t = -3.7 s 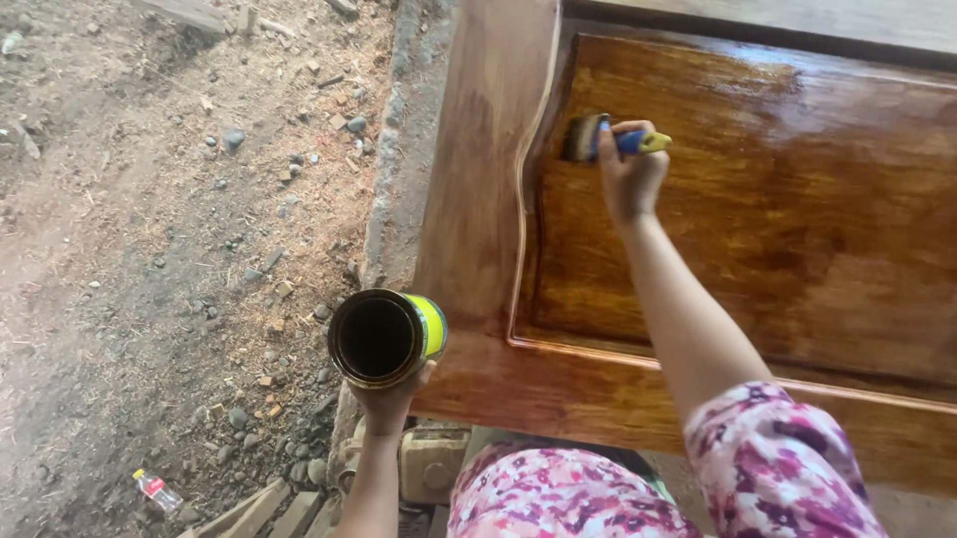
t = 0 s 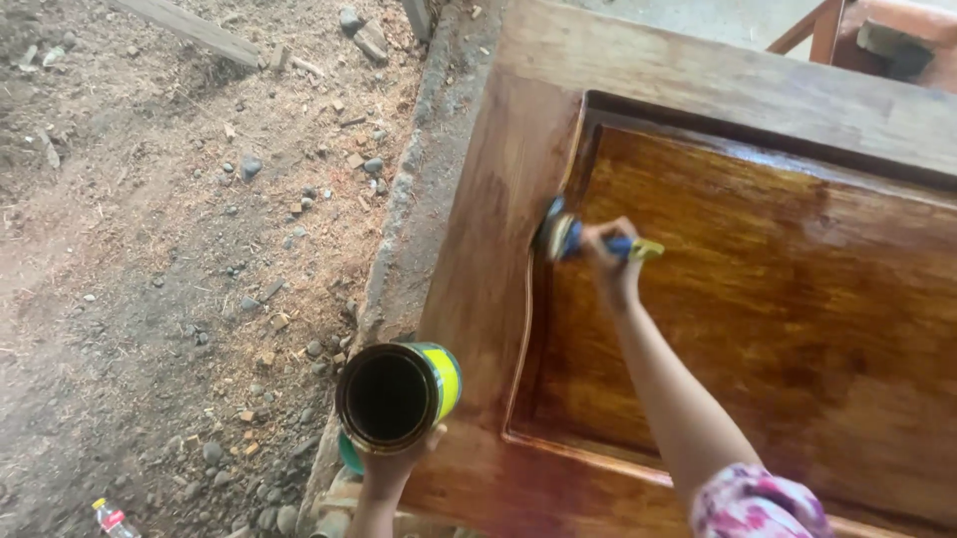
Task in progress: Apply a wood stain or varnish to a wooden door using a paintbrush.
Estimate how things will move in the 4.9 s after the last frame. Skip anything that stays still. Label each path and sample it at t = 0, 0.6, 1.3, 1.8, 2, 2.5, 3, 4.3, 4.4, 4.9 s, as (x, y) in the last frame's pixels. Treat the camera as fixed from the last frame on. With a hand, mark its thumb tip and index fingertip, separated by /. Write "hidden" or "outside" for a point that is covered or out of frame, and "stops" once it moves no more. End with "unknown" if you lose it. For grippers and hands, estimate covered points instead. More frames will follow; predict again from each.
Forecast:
open varnish can with yellow label: (398, 395) (407, 391) (446, 399) (447, 399) (450, 399) (467, 410) (447, 400) (373, 438) (373, 441) (375, 433)
blue and yellow handled paintbrush: (592, 242) (575, 293) (481, 413) (457, 411) (478, 420) (511, 438) (586, 407) (590, 333) (592, 309) (601, 222)
left hand: (442, 426)/(385, 368) (450, 429)/(398, 370) (475, 432)/(410, 379) (479, 430)/(400, 380) (479, 427)/(411, 377) (479, 443)/(419, 395) (465, 428)/(401, 380) (423, 472)/(347, 417) (424, 475)/(354, 414) (425, 461)/(360, 406)
right hand: (587, 232)/(598, 239) (575, 281)/(586, 289) (465, 420)/(479, 408) (446, 416)/(460, 405) (458, 432)/(475, 419) (496, 449)/(515, 440) (580, 401)/(594, 397) (592, 330)/(609, 321) (593, 304)/(608, 294) (601, 214)/(616, 208)

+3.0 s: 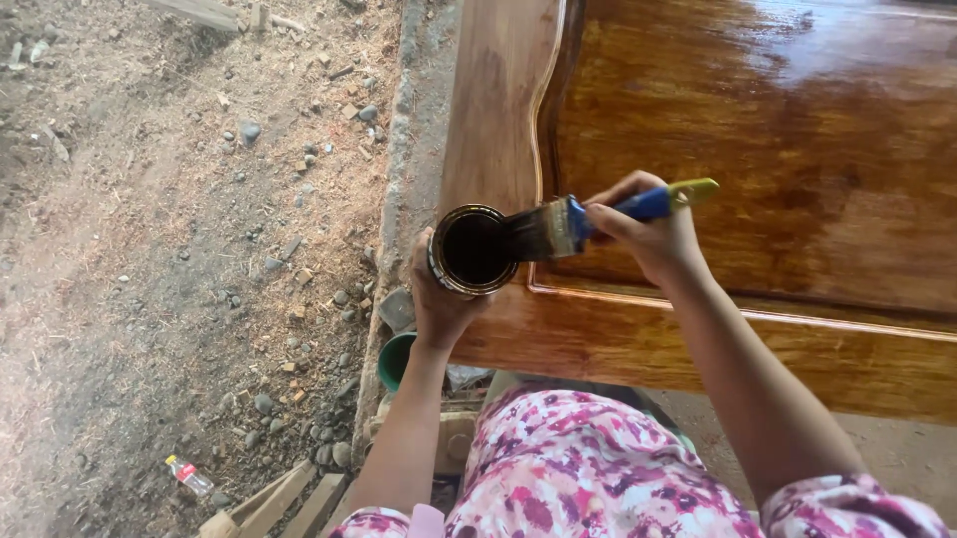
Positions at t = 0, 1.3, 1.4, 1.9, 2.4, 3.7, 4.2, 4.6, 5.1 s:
open varnish can with yellow label: (473, 253) (412, 290) (412, 289) (413, 282) (404, 275) (378, 303) (376, 364) (400, 418) (399, 486)
blue and yellow handled paintbrush: (598, 218) (597, 188) (596, 166) (596, 83) (630, 2) (593, 197) (548, 294) (557, 297) (553, 320)
left hand: (493, 279)/(429, 235) (460, 313)/(386, 275) (462, 311)/(392, 271) (460, 300)/(396, 263) (456, 293)/(383, 258) (432, 328)/(365, 291) (433, 386)/(368, 356) (458, 434)/(386, 415) (460, 490)/(373, 485)
right hand: (592, 213)/(605, 208) (598, 185)/(613, 174) (597, 160)/(610, 149) (595, 74)/(609, 66) outside (589, 196)/(602, 190) (548, 300)/(553, 287) (555, 305)/(552, 294) (565, 328)/(552, 324)

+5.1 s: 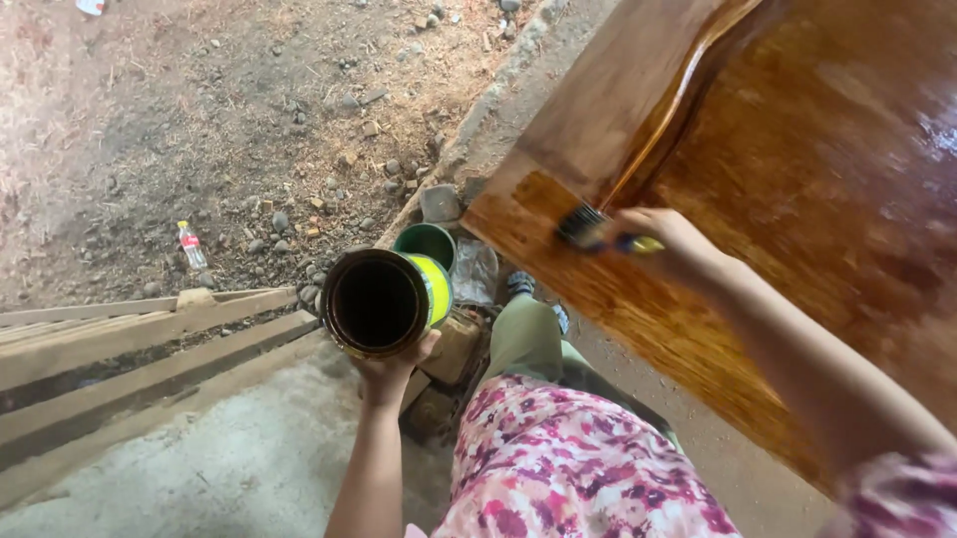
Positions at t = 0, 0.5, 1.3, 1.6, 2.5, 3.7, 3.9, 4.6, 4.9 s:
open varnish can with yellow label: (384, 300) (362, 308) (323, 237) (316, 241) (308, 272) (381, 230) (406, 211) (512, 193) (544, 199)
blue and yellow handled paintbrush: (607, 236) (544, 197) (572, 198) (483, 147) (453, 191) (648, 338) (724, 395) (851, 484) (733, 358)
left hand: (436, 335)/(362, 287) (418, 335)/(335, 296) (377, 267)/(295, 219) (370, 271)/(287, 224) (362, 300)/(280, 259) (427, 275)/(368, 214) (448, 262)/(414, 202) (525, 254)/(515, 181) (554, 259)/(537, 163)
right hand: (614, 250)/(604, 239) (529, 209)/(533, 191) (564, 201)/(562, 193) (488, 154)/(484, 144) (460, 196)/(449, 190) (653, 341)/(666, 341) (714, 390)/(732, 396) (852, 495)/(856, 496) (735, 368)/(745, 370)

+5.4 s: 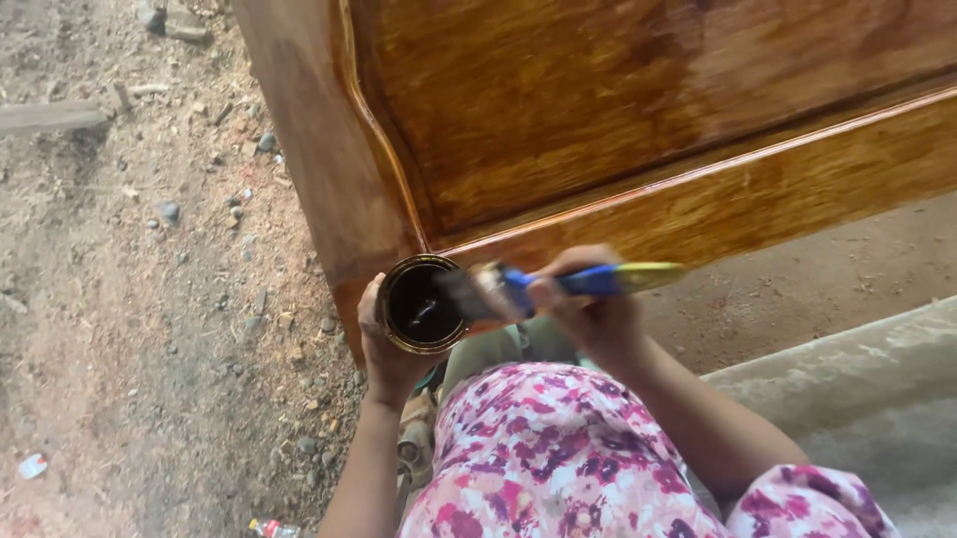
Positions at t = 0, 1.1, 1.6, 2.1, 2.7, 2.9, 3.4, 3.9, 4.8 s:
open varnish can with yellow label: (425, 303) (311, 310) (285, 306) (266, 313) (260, 273) (238, 258) (203, 218) (133, 223) (115, 117)
blue and yellow handled paintbrush: (546, 285) (303, 315) (275, 297) (255, 280) (310, 207) (339, 176) (365, 225) (320, 141) (272, 72)
left hand: (466, 330)/(377, 286) (365, 345)/(257, 299) (334, 325)/(237, 298) (319, 327)/(201, 327) (310, 288)/(190, 279) (296, 273)/(171, 261) (255, 246)/(148, 207) (192, 253)/(80, 210) (157, 164)/(75, 84)
right hand: (546, 286)/(564, 267) (307, 328)/(299, 311) (279, 311)/(271, 293) (248, 292)/(248, 272) (304, 207)/(310, 183) (339, 165)/(354, 143) (362, 210)/(372, 204) (320, 139)/(331, 140) (268, 62)/(280, 68)

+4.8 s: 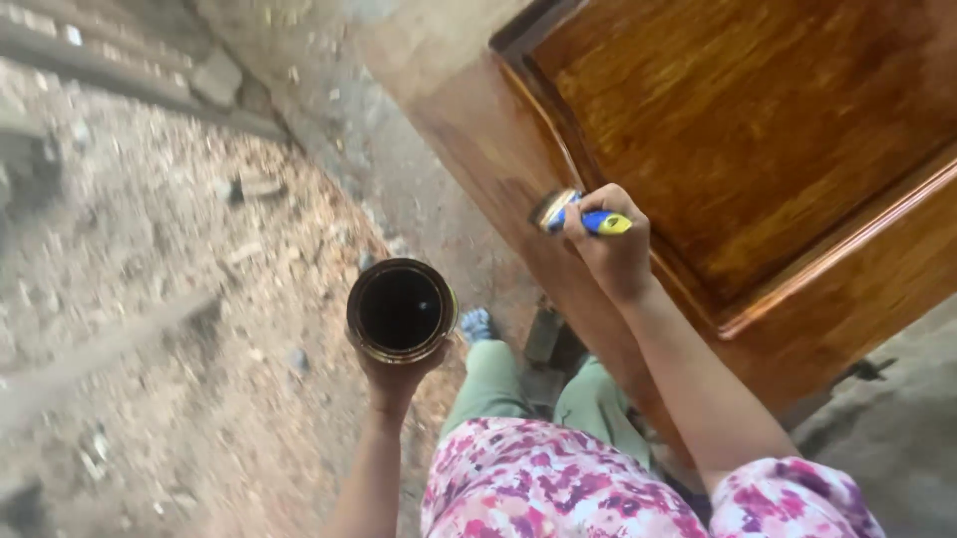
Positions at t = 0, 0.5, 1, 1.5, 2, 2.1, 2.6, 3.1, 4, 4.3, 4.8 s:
open varnish can with yellow label: (401, 311) (323, 271) (390, 199) (441, 106) (447, 65) (441, 62) (445, 57) (442, 56) (445, 54) stops
blue and yellow handled paintbrush: (577, 218) (696, 338) (654, 336) (633, 282) (645, 413) (648, 430) (538, 276) (656, 403) (670, 320) (693, 449) (515, 275)
left hand: (445, 340)/(363, 295) (365, 311)/(306, 242) (417, 250)/(388, 169) (457, 166)/(441, 73) (436, 118)/(454, 34) (430, 116)/(455, 40) (426, 115)/(461, 45) (423, 115)/(451, 47) (432, 114)/(453, 39) (433, 111)/(454, 41) (432, 105)/(463, 32)
right hand: (569, 210)/(586, 212) (694, 331)/(709, 337) (652, 326)/(661, 331) (627, 284)/(622, 287) (651, 398)/(648, 404) (650, 416)/(648, 421) (544, 269)/(543, 272) (664, 393)/(655, 394) (671, 305)/(662, 313) (690, 431)/(690, 436) (519, 261)/(519, 269)

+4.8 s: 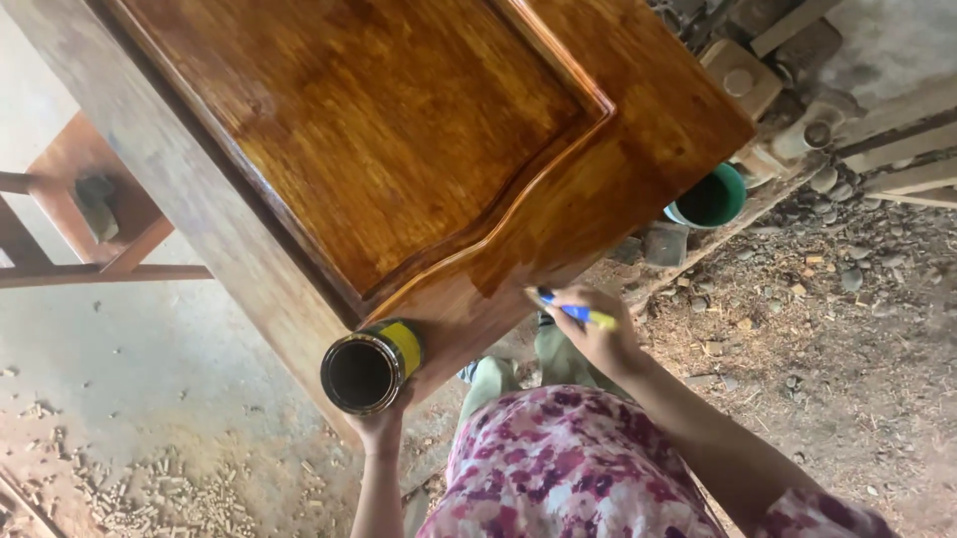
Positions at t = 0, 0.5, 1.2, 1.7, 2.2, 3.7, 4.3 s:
open varnish can with yellow label: (369, 368) (336, 409) (308, 428) (291, 440) (276, 455) (284, 463) (300, 461)
blue and yellow handled paintbrush: (565, 306) (604, 237) (507, 270) (394, 351) (487, 292) (523, 297) (405, 366)
left hand: (413, 380)/(354, 354) (381, 419)/(308, 397) (352, 444)/(267, 424) (334, 453)/(252, 434) (321, 473)/(237, 452) (329, 482)/(247, 460) (344, 476)/(261, 462)
right hand: (551, 303)/(559, 302) (594, 238)/(598, 255) (495, 264)/(502, 273) (385, 350)/(393, 347) (487, 309)/(476, 308) (514, 291)/(520, 291) (395, 360)/(398, 357)

